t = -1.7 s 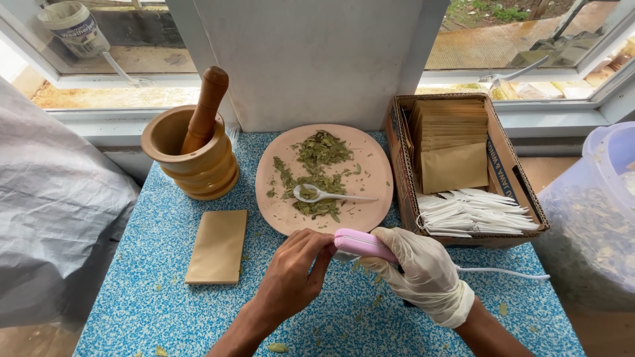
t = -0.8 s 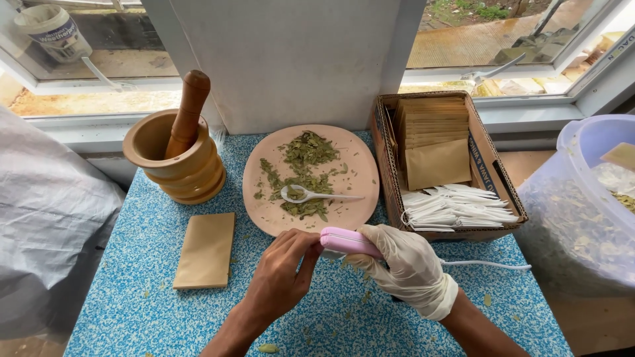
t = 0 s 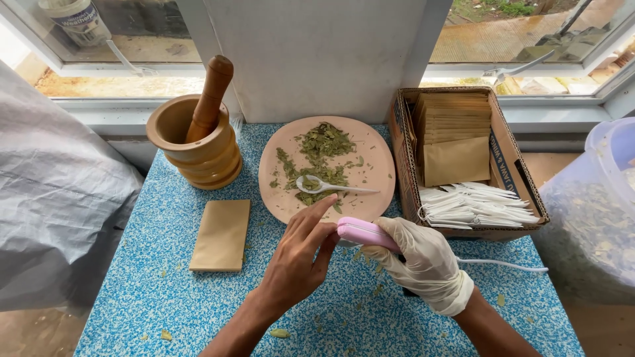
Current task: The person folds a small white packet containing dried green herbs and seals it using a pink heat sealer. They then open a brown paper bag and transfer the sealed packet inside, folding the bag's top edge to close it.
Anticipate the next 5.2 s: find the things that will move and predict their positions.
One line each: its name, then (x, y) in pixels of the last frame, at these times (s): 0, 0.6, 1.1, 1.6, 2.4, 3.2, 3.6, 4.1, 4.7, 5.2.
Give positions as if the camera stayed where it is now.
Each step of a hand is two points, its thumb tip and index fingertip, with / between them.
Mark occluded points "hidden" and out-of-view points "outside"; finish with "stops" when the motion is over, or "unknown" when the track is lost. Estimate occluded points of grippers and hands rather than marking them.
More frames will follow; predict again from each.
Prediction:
pink heat sealer: (383, 237) (382, 237) (383, 237) (384, 236) (383, 236) (383, 237) (381, 233) (410, 232) (481, 249) (513, 289)
small white herb packet: (344, 243) (346, 243) (347, 243) (345, 242) (346, 243) (345, 244) (343, 244) (342, 228) (347, 234) (350, 237)
left hand: (338, 238)/(338, 229) (340, 236)/(338, 231) (340, 238)/(340, 229) (342, 240)/(339, 223) (340, 240)/(339, 224) (338, 239)/(339, 230) (337, 240)/(335, 230) (327, 232)/(331, 233) (331, 240)/(330, 231) (335, 242)/(334, 233)
right hand: (368, 249)/(378, 224) (369, 248)/(377, 222) (369, 247)/(380, 222) (368, 247)/(377, 221) (369, 247)/(377, 224) (368, 247)/(378, 222) (364, 247)/(374, 220) (386, 252)/(400, 213) (457, 274)/(448, 249) (484, 302)/(470, 267)

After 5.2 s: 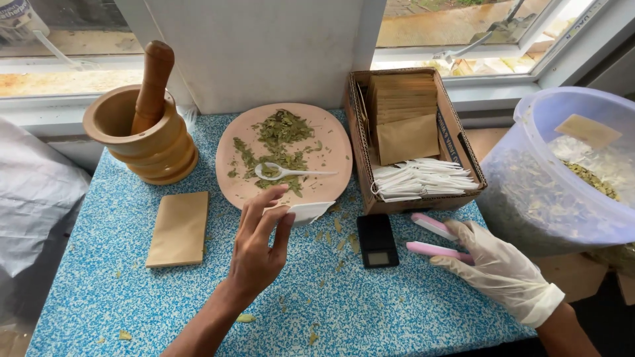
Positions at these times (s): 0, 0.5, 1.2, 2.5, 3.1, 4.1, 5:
pink heat sealer: (461, 248) (464, 257) (473, 259) stops
small white herb packet: (307, 212) (307, 214) (312, 217) (204, 176) (203, 174) (179, 172) (304, 227)
brown paper bag: (179, 228) (179, 228) (179, 228) (179, 228) (167, 236) (212, 222) (297, 206)
left hand: (293, 218)/(290, 210) (293, 220)/(291, 212) (299, 224)/(296, 216) (185, 185)/(192, 186) (185, 183)/(190, 184) (161, 188)/(167, 186) (289, 224)/(293, 224)
right hand: (434, 261)/(421, 230) (435, 274)/(412, 246) (365, 240)/(370, 196) (221, 215)/(229, 216) (216, 216)/(220, 217) (214, 220)/(222, 223) (337, 201)/(324, 192)

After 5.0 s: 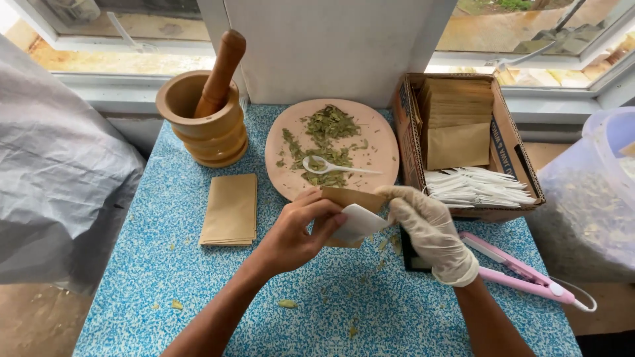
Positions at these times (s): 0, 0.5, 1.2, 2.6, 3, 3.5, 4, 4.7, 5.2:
small white herb packet: (357, 223) (360, 232) (369, 237) (373, 241) (374, 245) (373, 247) (381, 244) stops
brown paper bag: (355, 202) (355, 218) (365, 223) (366, 223) (368, 222) (362, 220) (375, 229) (378, 233) (381, 233)
left hand: (343, 219)/(346, 220) (353, 227)/(354, 231) (359, 238)/(363, 233) (360, 236)/(364, 229) (363, 241)/(366, 231) (362, 240)/(366, 232) (363, 239)/(368, 235) (368, 242)/(374, 237) (367, 244)/(374, 236)
right hand: (389, 201)/(375, 191) (369, 213)/(364, 210) (370, 223)/(361, 222) (371, 224)/(361, 217) (373, 220)/(364, 215) (373, 221)/(363, 208) (376, 218)/(360, 210) (375, 224)/(361, 218) (377, 221)/(362, 217)

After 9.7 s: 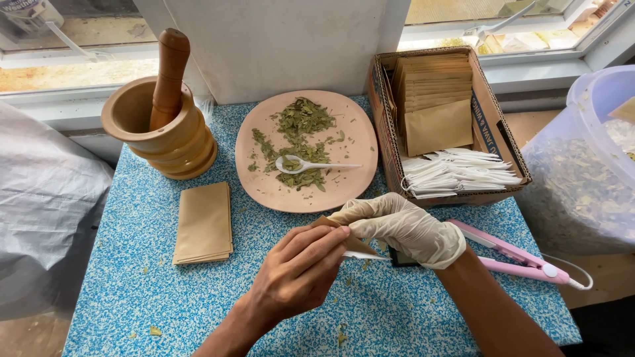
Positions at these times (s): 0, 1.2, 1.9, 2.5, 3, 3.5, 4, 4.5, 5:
small white herb packet: (360, 255) (362, 258) (361, 259) (359, 260) (349, 250) (324, 213) (302, 202) (309, 221) (313, 221)
brown paper bag: (353, 240) (355, 245) (353, 245) (350, 243) (334, 222) (349, 206) (341, 262) (348, 269) (352, 270)
left hand: (342, 256)/(348, 245) (344, 259)/(348, 251) (344, 260)/(348, 250) (343, 258)/(345, 250) (335, 246)/(334, 238) (313, 223)/(307, 215) (289, 210)/(287, 199) (323, 241)/(317, 224) (324, 244)/(327, 232)
right hand: (351, 230)/(333, 223) (350, 232)/(332, 224) (349, 238)/(329, 224) (351, 235)/(331, 226) (351, 215)/(334, 202) (365, 191)/(354, 175) (342, 219)/(323, 212) (340, 224)/(320, 222) (338, 232)/(326, 231)

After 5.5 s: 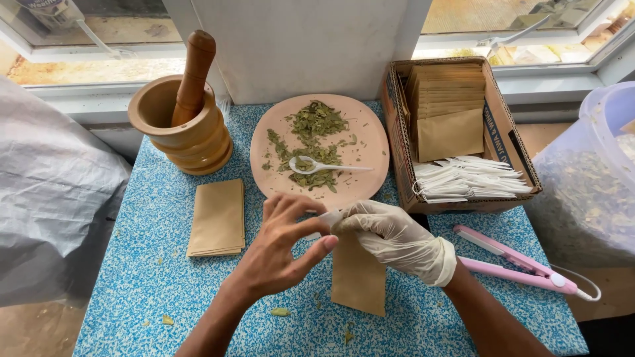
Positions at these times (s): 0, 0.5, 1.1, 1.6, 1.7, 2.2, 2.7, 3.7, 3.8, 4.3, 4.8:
small white herb packet: (326, 221) (323, 212) (319, 230) (322, 235) (322, 235) (325, 237) (327, 237) (329, 239) (329, 239) (312, 221) (316, 203)
brown paper bag: (358, 270) (357, 264) (338, 240) (335, 248) (338, 249) (341, 248) (343, 247) (344, 248) (344, 248) (335, 236) (329, 244)
left hand: (333, 244)/(333, 239) (324, 226)/(324, 224) (332, 215)/(328, 228) (332, 216)/(330, 229) (333, 215)/(331, 230) (332, 219)/(332, 229) (332, 221)/(334, 228) (337, 231)/(335, 232) (337, 231)/(336, 233) (330, 224)/(326, 218) (321, 221)/(315, 212)
right hand: (349, 232)/(335, 231) (339, 221)/(335, 215) (338, 222)/(333, 215) (330, 227)/(331, 217) (330, 231)/(331, 219) (331, 231)/(334, 218) (332, 227)/(335, 219) (344, 222)/(344, 220) (343, 221)/(344, 221) (331, 259)/(331, 218) (337, 226)/(336, 219)

